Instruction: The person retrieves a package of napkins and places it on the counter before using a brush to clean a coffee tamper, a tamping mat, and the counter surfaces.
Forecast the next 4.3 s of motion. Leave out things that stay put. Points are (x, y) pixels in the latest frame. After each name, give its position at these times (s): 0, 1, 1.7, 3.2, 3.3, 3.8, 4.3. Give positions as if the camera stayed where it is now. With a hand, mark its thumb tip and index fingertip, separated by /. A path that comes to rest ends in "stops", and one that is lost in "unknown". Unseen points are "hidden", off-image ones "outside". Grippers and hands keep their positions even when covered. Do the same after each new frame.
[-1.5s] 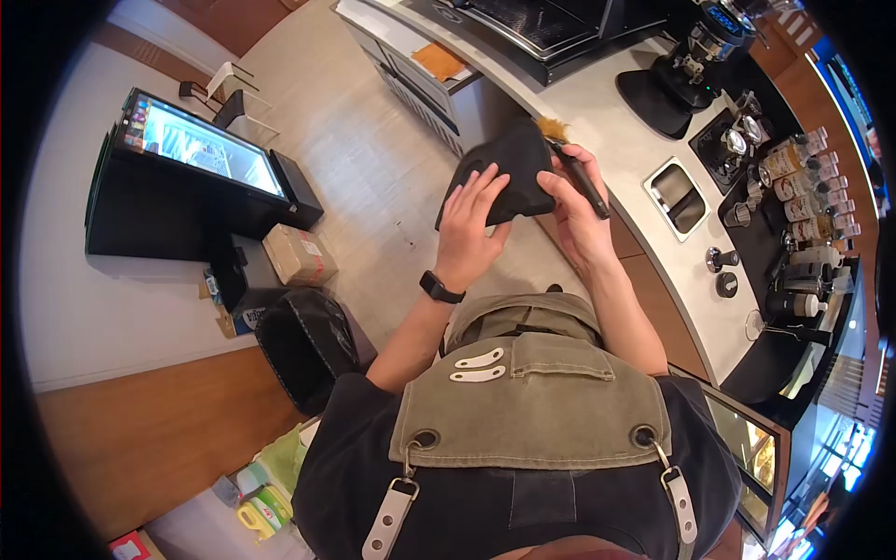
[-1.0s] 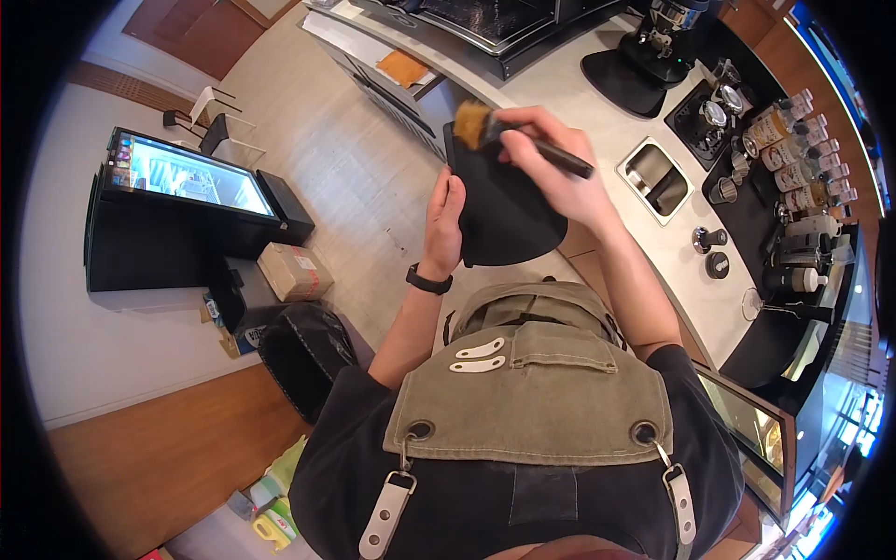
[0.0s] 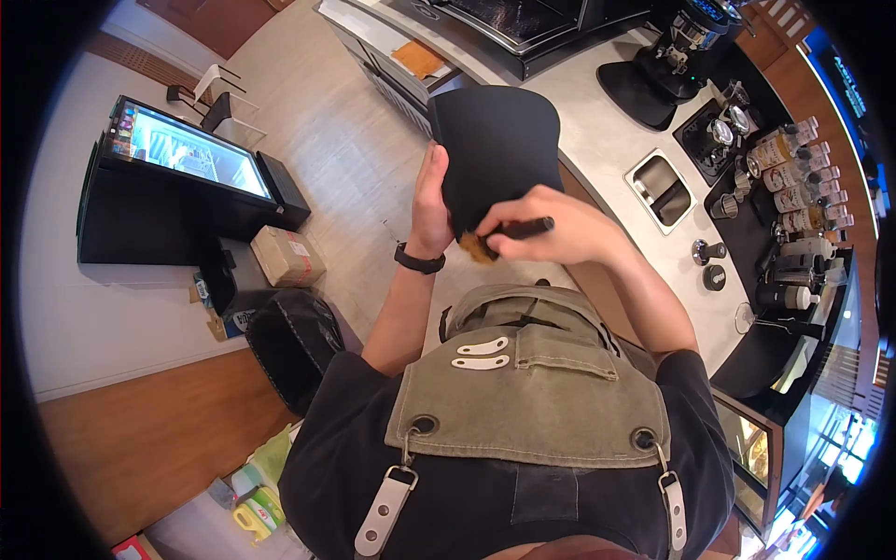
black rubber tamping mat: (496, 154) (430, 183) (383, 218) (460, 205) (467, 192) (505, 150) (520, 126)
black-handled cleaning brush: (504, 234) (442, 256) (461, 138) (624, 193) (652, 160) (599, 81) (543, 111)
left hand: (429, 147)/(467, 129) (368, 174)/(405, 156) (310, 200)/(363, 173) (432, 183)/(450, 178) (443, 169)/(457, 166) (482, 127)/(477, 132) (501, 108)/(499, 109)
right hand: (499, 234)/(489, 223) (434, 268)/(420, 241) (454, 135)/(443, 112) (618, 198)/(618, 185) (647, 157)/(647, 152) (588, 79)/(586, 85) (542, 117)/(543, 116)

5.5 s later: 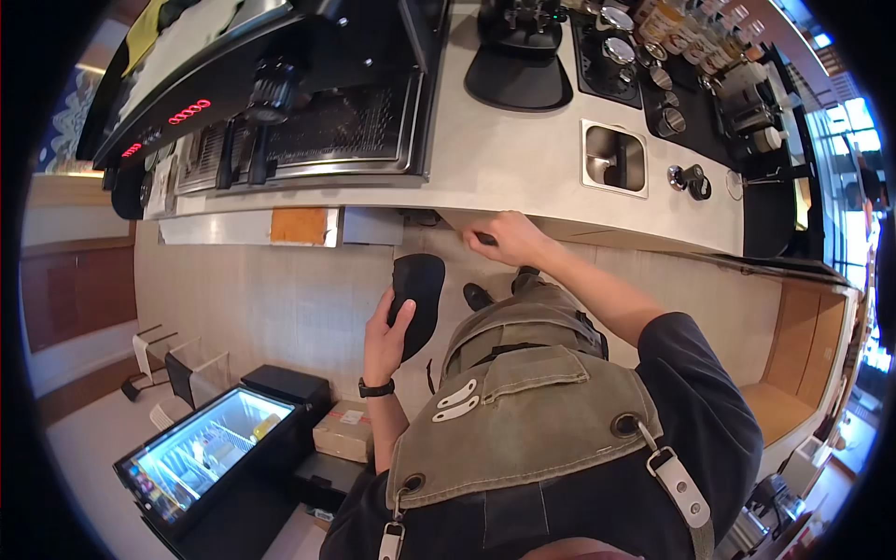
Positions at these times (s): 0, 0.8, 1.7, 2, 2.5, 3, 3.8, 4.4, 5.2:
black rubber tamping mat: (417, 300) (477, 259) (512, 253) (511, 247) (507, 248) (515, 242) (552, 251) (455, 298) (419, 349)
black-handled cleaning brush: (480, 237) (581, 135) (634, 223) (685, 216) (613, 110) (601, 106) (592, 214) (485, 134) (445, 233)
left hand: (410, 300)/(401, 280) (467, 256)/(460, 237) (507, 249)/(500, 225) (506, 244)/(496, 220) (501, 246)/(488, 223) (509, 241)/(495, 219) (547, 243)/(543, 219) (447, 306)/(434, 282) (413, 359)/(402, 337)
right hand: (470, 230)/(469, 226) (577, 137)/(577, 129) (631, 222)/(630, 220) (684, 204)/(680, 206) (606, 105)/(607, 104) (596, 97)/(603, 114) (587, 216)/(594, 228) (473, 144)/(471, 142) (442, 236)/(435, 225)

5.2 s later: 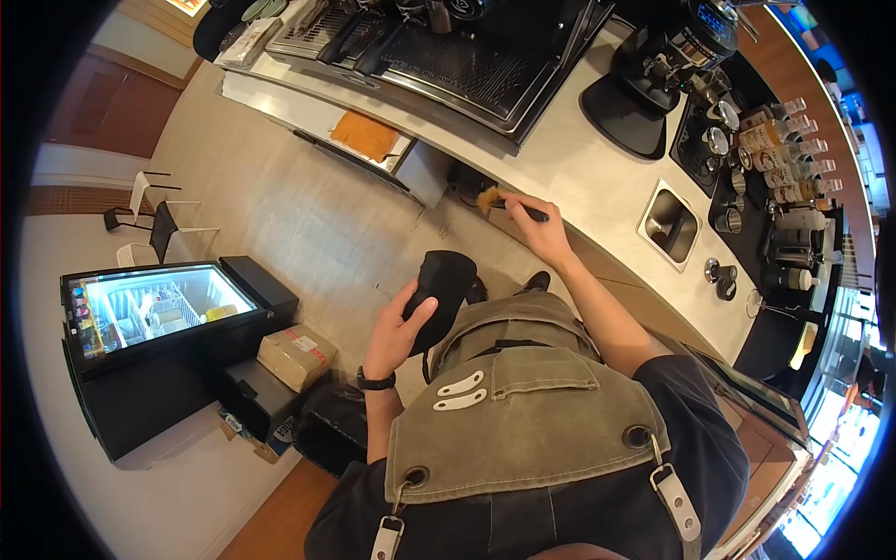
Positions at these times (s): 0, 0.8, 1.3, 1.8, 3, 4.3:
black rubber tamping mat: (440, 295) (423, 290) (432, 290) (440, 293) (478, 288) (514, 254)
black-handled cleaning brush: (512, 206) (586, 117) (568, 102) (498, 112) (601, 65) outside
left hand: (431, 301)/(427, 278) (417, 295)/(414, 272) (426, 295)/(422, 268) (434, 302)/(426, 273) (476, 290)/(462, 266) (517, 257)/(494, 233)
right hand: (509, 207)/(505, 195) (590, 111)/(574, 110) (569, 101)/(556, 97) (495, 101)/(485, 112) (599, 61)/(586, 64) unknown

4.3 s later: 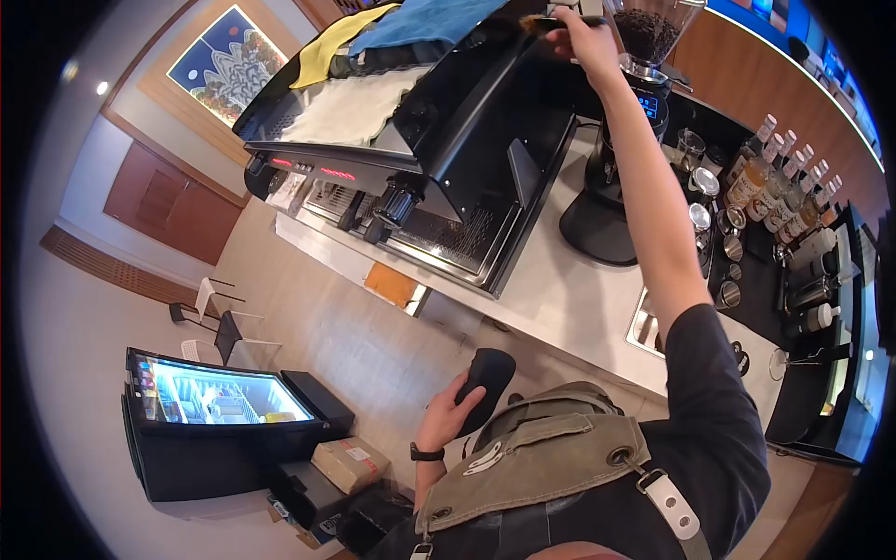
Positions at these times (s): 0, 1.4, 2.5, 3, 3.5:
black rubber tamping mat: (484, 386) (445, 401) (452, 410) (540, 405) hidden
black-handled cleaning brush: (560, 22) (480, 209) (506, 212) (654, 395) (749, 448)
left hand: (482, 389)/(471, 370) (440, 402)/(439, 381) (447, 412)/(451, 391) (523, 397)/(535, 374) (804, 332)/(817, 310)
right hand: (562, 10)/(551, 18) (483, 179)/(459, 192) (542, 220)/(522, 201) (663, 395)/(651, 381) (753, 450)/(750, 436)

